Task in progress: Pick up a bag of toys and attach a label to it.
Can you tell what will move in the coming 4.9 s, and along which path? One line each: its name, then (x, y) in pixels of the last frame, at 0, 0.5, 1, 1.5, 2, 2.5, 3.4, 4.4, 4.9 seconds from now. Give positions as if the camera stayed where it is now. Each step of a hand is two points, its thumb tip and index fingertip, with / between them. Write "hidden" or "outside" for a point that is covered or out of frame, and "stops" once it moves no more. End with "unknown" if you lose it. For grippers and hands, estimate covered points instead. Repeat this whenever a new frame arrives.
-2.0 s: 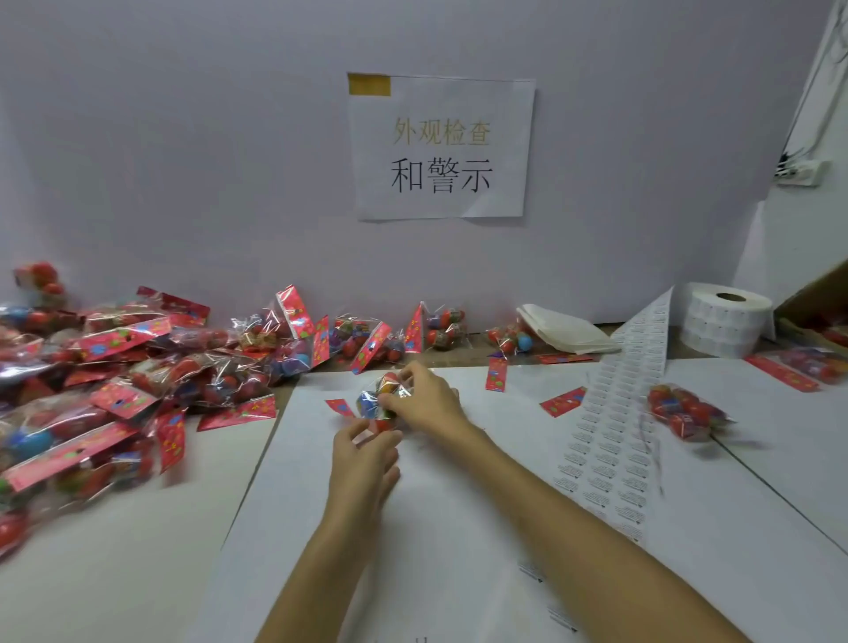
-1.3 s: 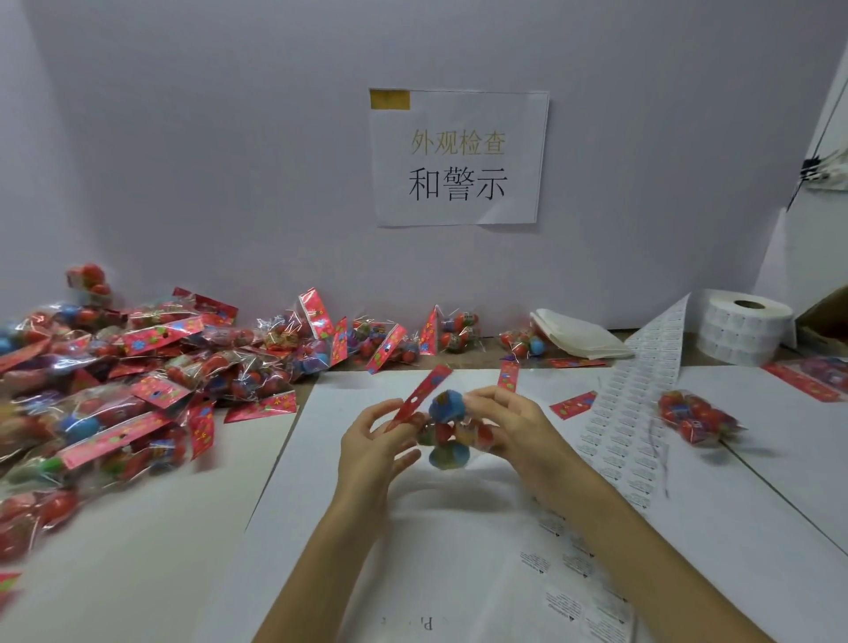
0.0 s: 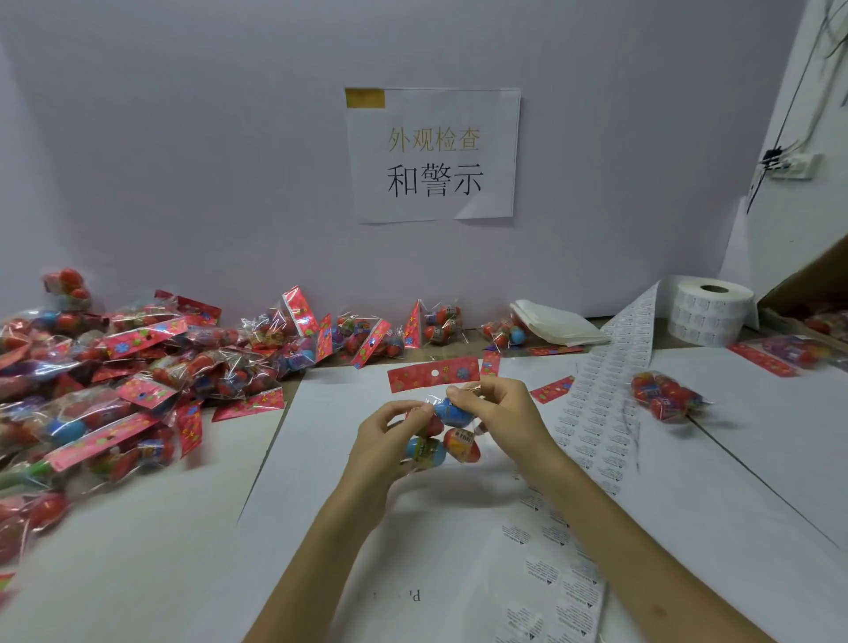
clear bag of colorful toy eggs with red header: (441, 424) (415, 420) (345, 440) stops
long white strip of label backing paper: (583, 464) (579, 472) (507, 463) (487, 451) (480, 447) (468, 408) (438, 394) (410, 394) (394, 401)
left hand: (427, 399)/(427, 403) (411, 417)/(369, 380) (460, 443)/(458, 437) (450, 463)/(432, 440) (447, 445)/(433, 423) (458, 450)/(438, 432) (434, 435)/(423, 412) (476, 404)/(464, 376) (423, 397)/(440, 404)
right hand: (449, 382)/(447, 398) (513, 479)/(494, 400) (493, 425)/(511, 395) (457, 465)/(455, 418) (481, 403)/(477, 406) (490, 388)/(506, 352) (456, 407)/(458, 406) (464, 400)/(448, 368) (441, 404)/(441, 400)

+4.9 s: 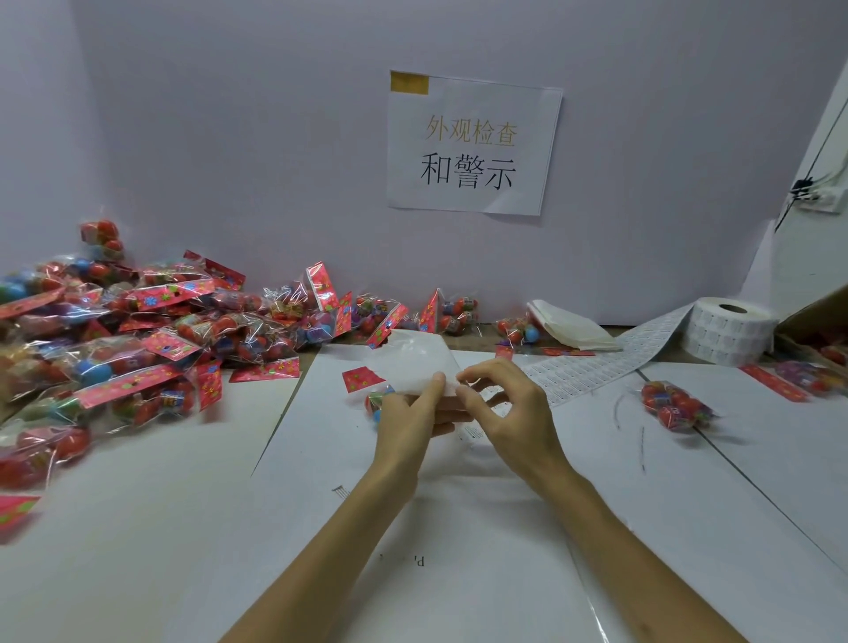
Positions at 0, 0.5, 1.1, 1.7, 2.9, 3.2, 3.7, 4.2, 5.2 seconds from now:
long white strip of label backing paper: (427, 367) (429, 371) (431, 370) (432, 376) (580, 371) stops
small white sticker label: hidden hidden hidden (470, 390) (528, 353) (488, 372) (473, 369) (477, 373) (472, 359)
left hand: (441, 377)/(456, 387) (453, 384)/(447, 380) (461, 385)/(444, 369) (453, 387)/(437, 372) (526, 408)/(546, 437) (475, 375)/(491, 373) (469, 375)/(472, 362) (472, 380)/(474, 363) (403, 375)/(395, 365)
right hand: (459, 384)/(459, 381) (454, 389)/(463, 383) (460, 386)/(470, 386) (473, 386)/(466, 381) (540, 345)/(529, 359) (492, 367)/(489, 370) (469, 381)/(476, 358) (483, 375)/(484, 370) (466, 402)/(469, 356)

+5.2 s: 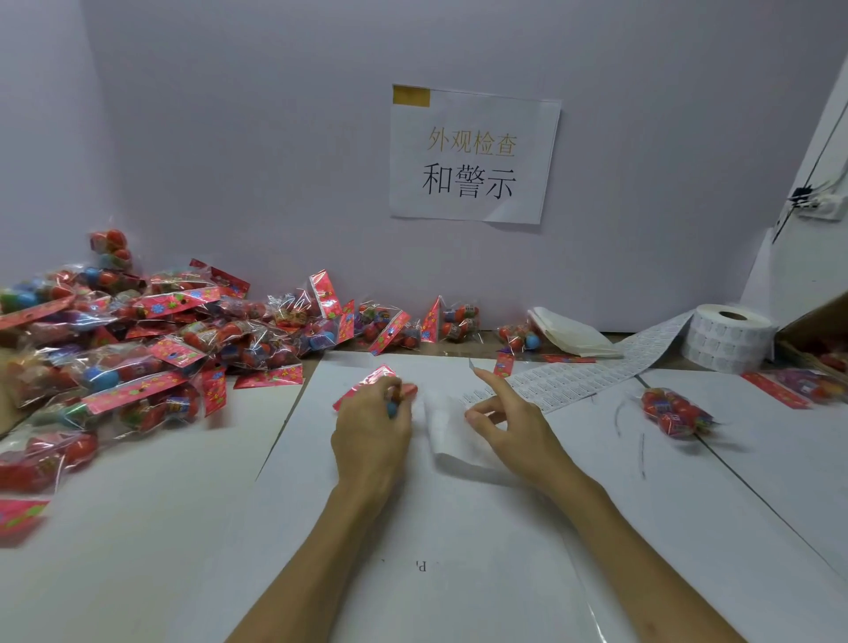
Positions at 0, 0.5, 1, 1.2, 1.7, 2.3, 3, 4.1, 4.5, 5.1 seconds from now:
clear bag of colorful toy eggs with red header: (384, 395) (467, 420) (455, 405) (457, 400) (486, 416) (432, 379) (392, 359) (423, 367) stops
small white sticker label: (473, 366) (500, 338) (494, 348) (496, 346) (523, 334) (487, 342) (435, 372) (461, 397) stops
left hand: (405, 381)/(397, 371) (460, 378)/(463, 389) (426, 366)/(432, 367) (435, 373)/(437, 373) (482, 406)/(480, 403) (454, 386)/(436, 372) (420, 366)/(400, 355) (457, 382)/(419, 353) stops
right hand: (467, 409)/(469, 363) (486, 376)/(503, 344) (480, 385)/(496, 354) (481, 386)/(501, 351) (500, 366)/(522, 335) (482, 380)/(489, 347) (475, 387)/(437, 376) (465, 392)/(476, 387) (465, 391)/(473, 385) (470, 388)/(475, 376)

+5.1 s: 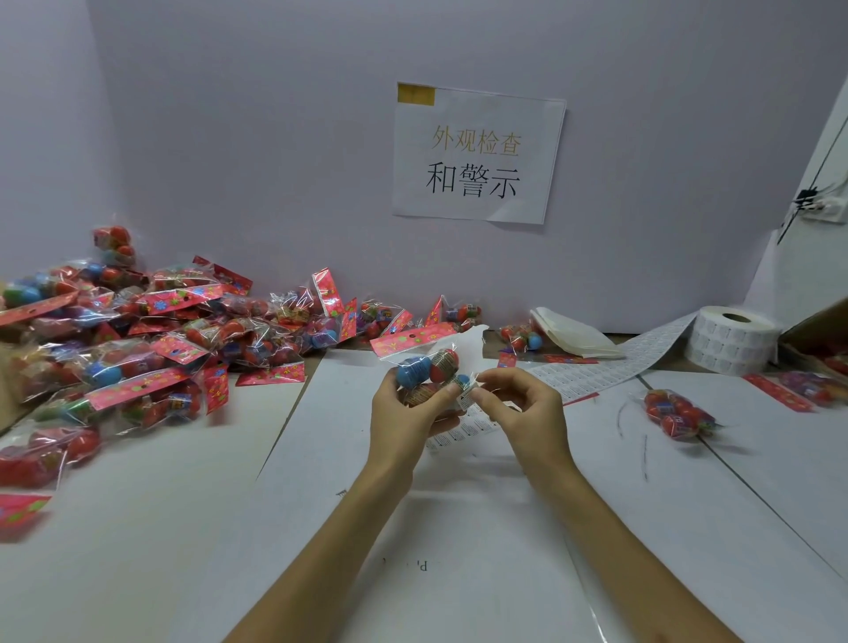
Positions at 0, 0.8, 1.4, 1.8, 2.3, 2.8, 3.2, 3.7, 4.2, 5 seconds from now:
small white sticker label: (468, 395) (465, 395) (462, 397) (464, 392) (473, 382) (490, 373) (497, 373) (505, 369) (518, 361) (469, 366)
left hand: (459, 381)/(423, 356) (455, 381)/(423, 360) (456, 380)/(424, 361) (457, 380)/(427, 359) (460, 375)/(433, 355) (467, 377)/(436, 354) (470, 380)/(437, 357) (463, 381)/(431, 356) (439, 355)/(446, 348) (424, 358)/(440, 350)
right hand: (473, 388)/(478, 376) (472, 393)/(477, 385) (455, 408)/(465, 387) (461, 400)/(468, 392) (472, 382)/(480, 383) (497, 371)/(496, 370) (503, 371)/(502, 367) (521, 365)/(520, 368) (519, 357)/(515, 358) (452, 416)/(477, 362)

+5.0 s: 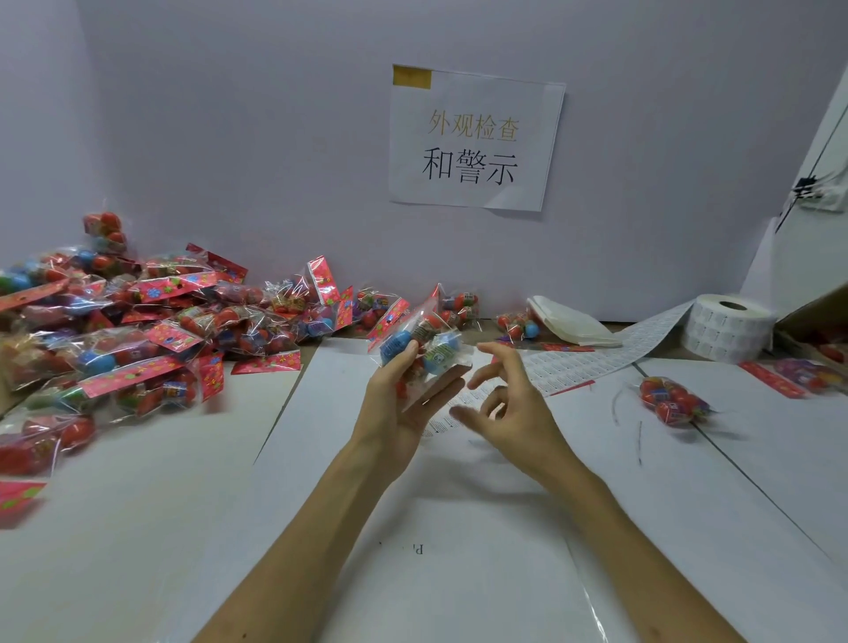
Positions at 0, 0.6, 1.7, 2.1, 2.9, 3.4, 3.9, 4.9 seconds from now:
clear bag of colorful toy eggs with red header: (417, 347) (428, 347) (431, 355) (422, 352) (444, 364) (447, 366) (445, 368) (449, 361)
small white sticker label: (465, 353) (467, 384) (482, 375) (464, 370) (477, 381) (490, 383) (476, 379) (475, 379)
left hand: (420, 345)/(436, 337) (434, 349)/(427, 336) (454, 364)/(439, 347) (442, 362)/(428, 342) (484, 384)/(456, 354) (476, 383)/(453, 355) (471, 380)/(457, 360) (473, 389)/(461, 362)
right hand: (448, 403)/(473, 349) (473, 381)/(475, 382) (467, 373)/(480, 376) (498, 352)/(517, 356) (473, 373)/(480, 375) (518, 348)/(483, 367) (488, 370)/(481, 360) (486, 373)/(481, 352)

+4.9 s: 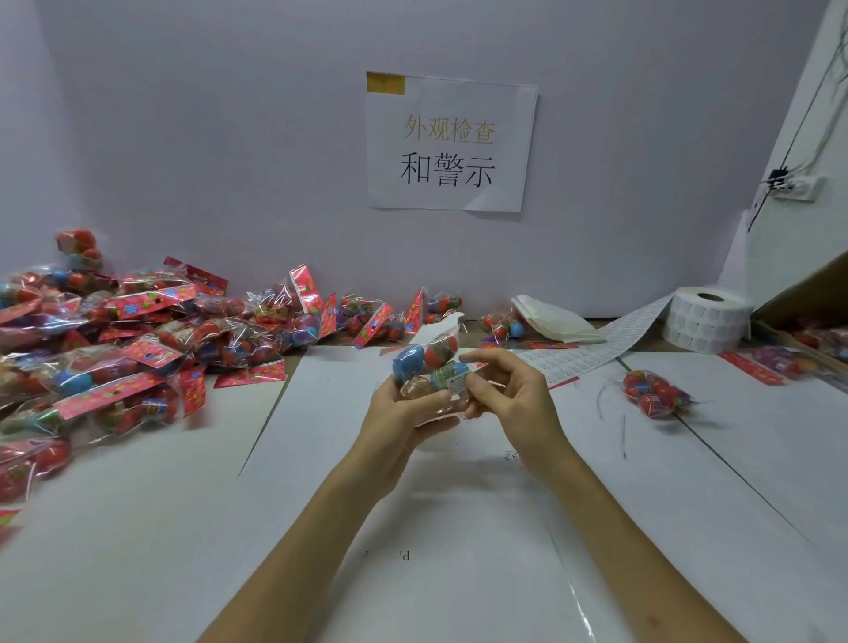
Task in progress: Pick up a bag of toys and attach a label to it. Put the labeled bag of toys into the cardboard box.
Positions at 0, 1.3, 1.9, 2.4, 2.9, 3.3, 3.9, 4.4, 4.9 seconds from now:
clear bag of colorful toy eggs with red header: (431, 365) (461, 395) (710, 274) hidden hidden hidden hidden hidden hidden
small white sticker label: (457, 382) (450, 435) (703, 233) hidden hidden hidden hidden hidden hidden
heap of bagged toy eggs: (127, 353) (127, 353) (127, 353) (127, 353) (127, 353) (127, 353) (159, 350) (333, 347) (355, 360)
left hand: (455, 392)/(443, 365) (454, 388)/(434, 363) (437, 382)/(440, 380) (447, 388)/(447, 384) (410, 369)/(395, 340) (136, 312)/(73, 292) (176, 373)/(116, 344) (340, 360)/(309, 324) (336, 321)/(308, 285)
right hand: (467, 376)/(462, 355) (478, 379)/(480, 357) (674, 334)/(655, 324) (563, 357)/(554, 345) (395, 329)/(404, 292) (207, 337)/(226, 264) (140, 362)/(132, 293) (320, 339)/(328, 301) (393, 283)/(382, 290)

